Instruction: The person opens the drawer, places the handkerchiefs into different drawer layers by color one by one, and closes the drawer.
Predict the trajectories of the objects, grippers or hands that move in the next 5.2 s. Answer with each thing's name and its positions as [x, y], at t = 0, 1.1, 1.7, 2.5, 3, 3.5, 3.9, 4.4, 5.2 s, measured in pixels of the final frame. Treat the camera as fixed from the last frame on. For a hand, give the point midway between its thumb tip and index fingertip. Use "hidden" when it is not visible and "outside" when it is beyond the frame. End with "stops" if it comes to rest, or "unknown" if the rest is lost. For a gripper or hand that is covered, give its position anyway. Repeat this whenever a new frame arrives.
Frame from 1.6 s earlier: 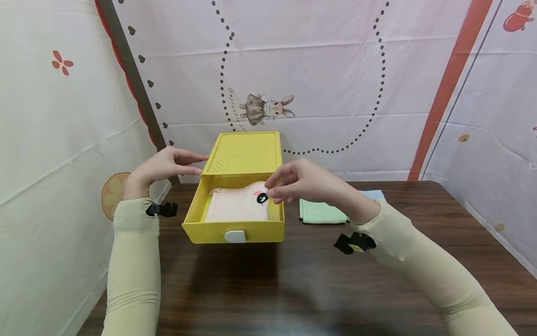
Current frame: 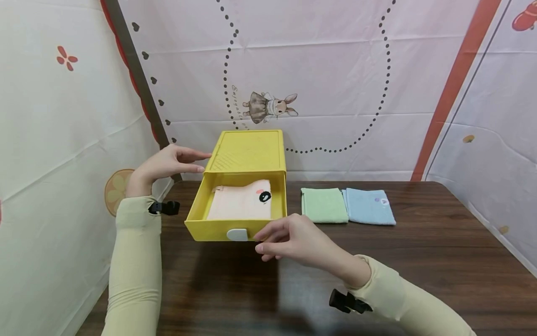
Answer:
yellow top drawer with white handle: [237, 225] [237, 224] [240, 215] [242, 209] [242, 203] [243, 197] [243, 192] [244, 187] [245, 183]
right hand: [251, 248] [240, 247] [244, 236] [245, 227] [245, 220] [245, 212] [245, 205] [246, 199] [247, 193]

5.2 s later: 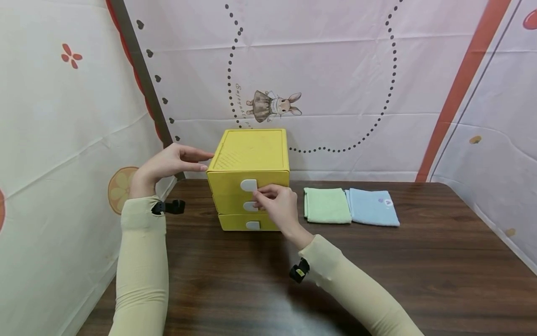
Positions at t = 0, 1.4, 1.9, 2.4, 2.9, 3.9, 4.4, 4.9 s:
yellow middle drawer with white handle: [247, 205] [247, 205] [247, 204] [247, 204] [247, 207] [246, 214] [246, 218] [246, 223]
right hand: [250, 193] [254, 207] [252, 213] [251, 213] [251, 216] [249, 226] [248, 235] [247, 241]

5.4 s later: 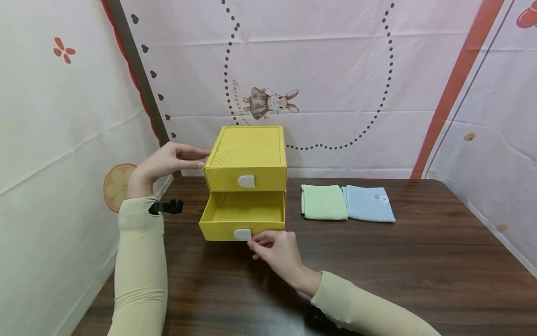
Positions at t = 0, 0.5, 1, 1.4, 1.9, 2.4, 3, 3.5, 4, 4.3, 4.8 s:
right hand: [245, 244] [245, 250] [244, 255] [245, 258] [245, 261] [245, 263] [252, 266] [268, 269] [292, 260] [301, 249] [316, 230]

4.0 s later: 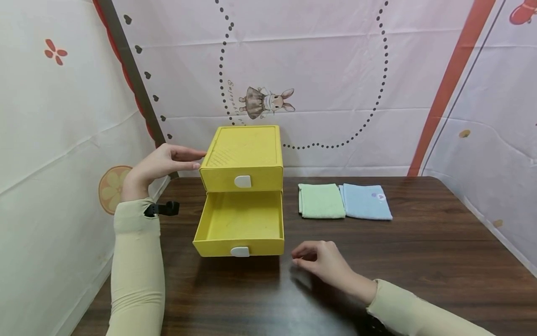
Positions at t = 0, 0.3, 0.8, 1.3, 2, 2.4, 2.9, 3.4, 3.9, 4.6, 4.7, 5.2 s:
right hand: [289, 260] [299, 248] [313, 229] [328, 217] [347, 205] [359, 200] [369, 197] [379, 196] stops

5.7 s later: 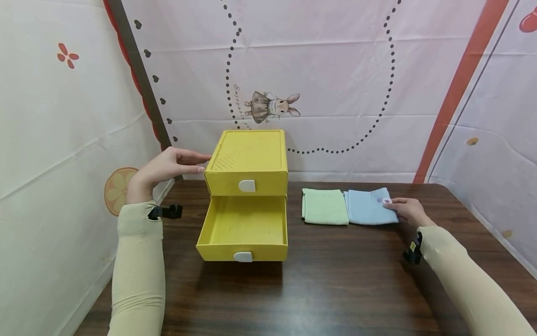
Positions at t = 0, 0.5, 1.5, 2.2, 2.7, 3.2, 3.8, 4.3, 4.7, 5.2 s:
folded light blue handkerchief: [372, 206] [372, 205] [379, 204] [384, 203] [382, 205] [377, 206] [371, 206] [364, 206] [357, 205] [344, 204]
right hand: [386, 204] [387, 201] [394, 196] [397, 193] [394, 194] [391, 194] [383, 193] [373, 192] [367, 189] [356, 187]

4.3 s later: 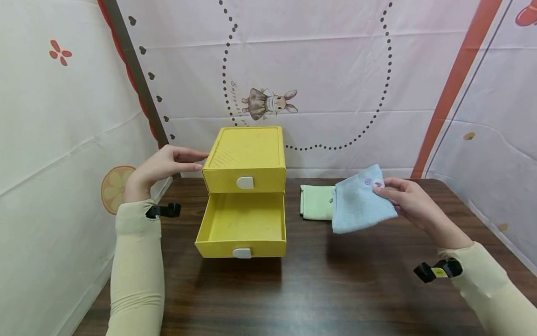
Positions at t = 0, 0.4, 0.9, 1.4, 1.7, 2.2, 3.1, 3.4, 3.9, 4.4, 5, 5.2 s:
folded light blue handkerchief: [362, 202] [355, 201] [345, 200] [332, 200] [323, 200] [308, 200] [284, 197] [269, 199] [255, 204] [247, 210] [254, 217] [255, 220]
right hand: [371, 188] [365, 185] [354, 183] [341, 182] [333, 181] [315, 182] [287, 180] [275, 179] [258, 185] [256, 194] [260, 204] [265, 209]

